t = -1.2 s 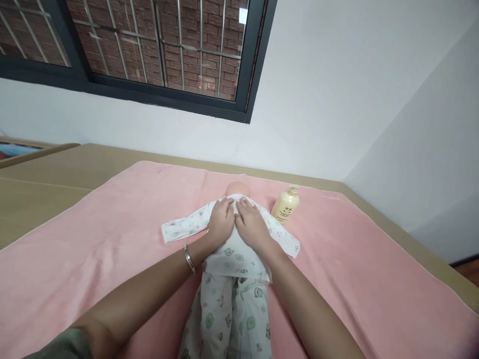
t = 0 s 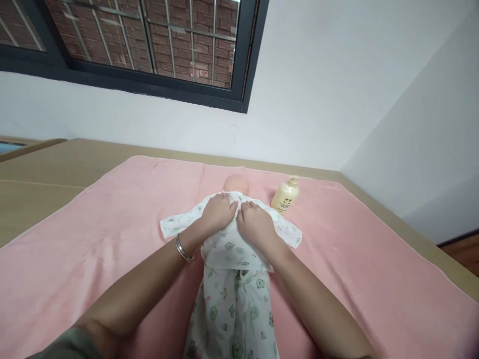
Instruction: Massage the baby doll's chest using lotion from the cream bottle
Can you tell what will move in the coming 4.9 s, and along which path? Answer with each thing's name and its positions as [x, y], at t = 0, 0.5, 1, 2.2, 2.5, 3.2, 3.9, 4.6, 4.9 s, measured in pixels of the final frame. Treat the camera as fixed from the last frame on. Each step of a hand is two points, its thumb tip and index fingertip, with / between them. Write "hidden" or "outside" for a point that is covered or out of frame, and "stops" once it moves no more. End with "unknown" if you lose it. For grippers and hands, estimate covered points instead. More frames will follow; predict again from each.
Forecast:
left hand: [236, 199]/[232, 200] [239, 209]/[233, 199] [239, 209]/[235, 198] [234, 204]/[233, 199] [232, 205]/[230, 199] [233, 207]/[233, 201] [233, 206]/[229, 196] [235, 212]/[234, 202] [272, 177]/[282, 182]
right hand: [242, 207]/[241, 208] [243, 202]/[248, 199] [245, 203]/[248, 196] [240, 209]/[240, 197] [238, 210]/[241, 195] [239, 210]/[241, 195] [245, 211]/[246, 200] [245, 212]/[248, 200] [296, 187]/[298, 171]

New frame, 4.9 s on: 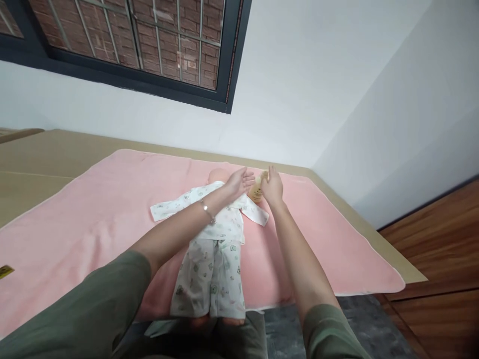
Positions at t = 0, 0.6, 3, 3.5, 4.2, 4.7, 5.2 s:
left hand: [245, 170]/[254, 175] [234, 161]/[241, 160] unknown
right hand: [264, 178]/[267, 166] [240, 187]/[239, 175] [174, 264]/[177, 226] [225, 190]/[216, 179] [211, 199]/[208, 189] [212, 198]/[210, 188] [220, 195]/[225, 190]

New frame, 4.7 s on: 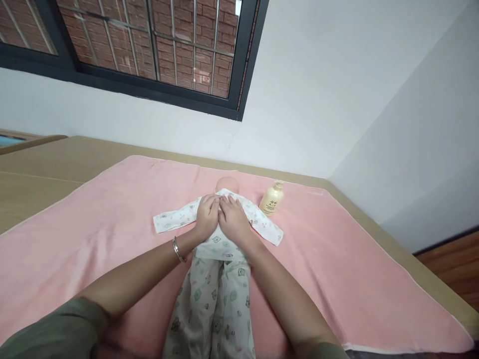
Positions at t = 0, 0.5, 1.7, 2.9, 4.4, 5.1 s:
left hand: [216, 200]/[223, 199] [222, 201]/[221, 196] [223, 200]/[221, 199] [221, 203]/[220, 196] [225, 207]/[223, 205] [216, 200]/[220, 195]
right hand: [220, 210]/[218, 198] [228, 206]/[234, 201] [228, 207]/[230, 204] [230, 202]/[235, 196] [231, 202]/[238, 195] [231, 202]/[234, 194]

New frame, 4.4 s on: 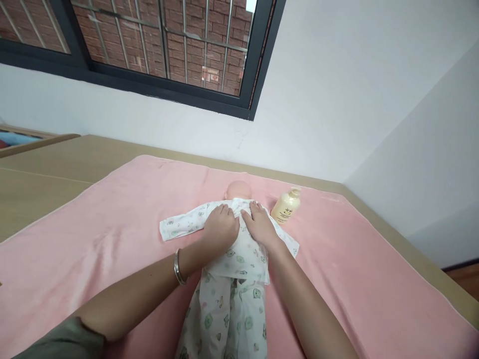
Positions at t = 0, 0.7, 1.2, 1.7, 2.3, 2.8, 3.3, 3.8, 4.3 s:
left hand: [236, 216]/[233, 213] [226, 207]/[231, 201] [226, 208]/[231, 203] [226, 211]/[231, 203] [257, 226]/[256, 209] [268, 175]/[279, 182] [257, 187]/[269, 191] [241, 177]/[254, 176] [246, 184]/[256, 182]
right hand: [243, 209]/[249, 201] [243, 209]/[245, 200] [239, 212]/[240, 197] [237, 214]/[238, 200] [300, 194]/[300, 179] [289, 201]/[288, 184] [289, 194]/[286, 183] [290, 192]/[285, 184] [284, 187]/[288, 170]

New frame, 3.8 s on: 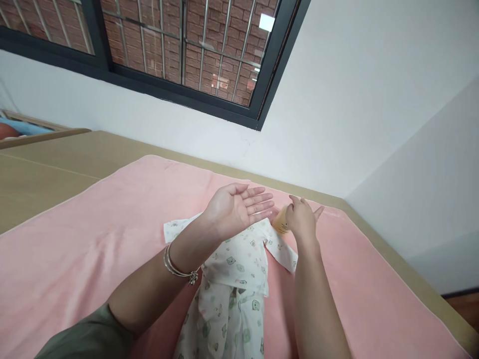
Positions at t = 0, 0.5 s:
right hand: [295, 204]/[289, 195] [291, 199]/[295, 183]

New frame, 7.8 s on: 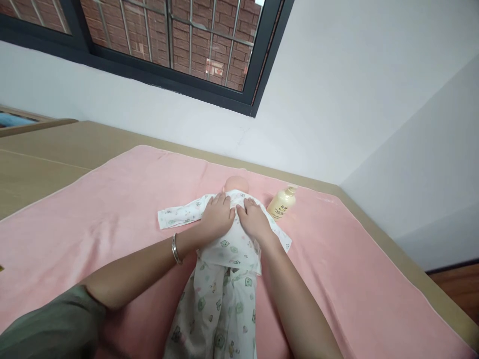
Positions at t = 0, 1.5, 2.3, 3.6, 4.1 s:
right hand: [238, 205]/[241, 199] [243, 208]/[241, 209] [241, 204]/[241, 197] [239, 203]/[240, 202] [236, 208]/[238, 203]

